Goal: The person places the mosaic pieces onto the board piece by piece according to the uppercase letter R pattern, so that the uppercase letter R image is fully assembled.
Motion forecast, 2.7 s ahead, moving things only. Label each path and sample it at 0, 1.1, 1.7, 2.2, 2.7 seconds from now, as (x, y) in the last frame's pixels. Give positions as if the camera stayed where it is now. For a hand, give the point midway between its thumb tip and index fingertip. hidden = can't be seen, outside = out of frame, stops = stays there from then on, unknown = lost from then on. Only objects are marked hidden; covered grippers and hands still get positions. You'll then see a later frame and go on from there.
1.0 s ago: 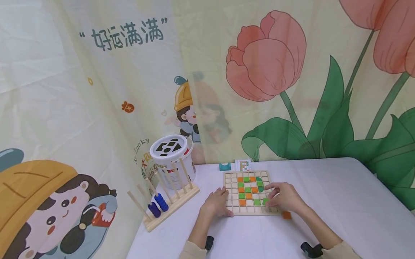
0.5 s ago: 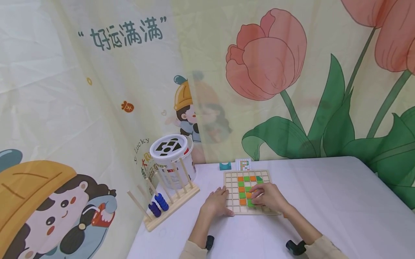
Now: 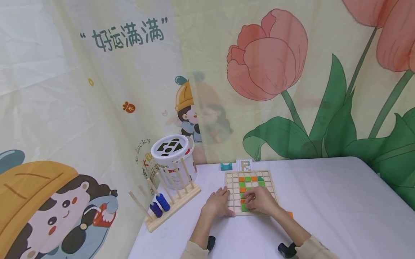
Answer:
orange square tile: (290, 214) hidden hidden (290, 215) (281, 208)
right hand: (243, 204) (253, 201) (283, 212) (289, 214) (279, 204)

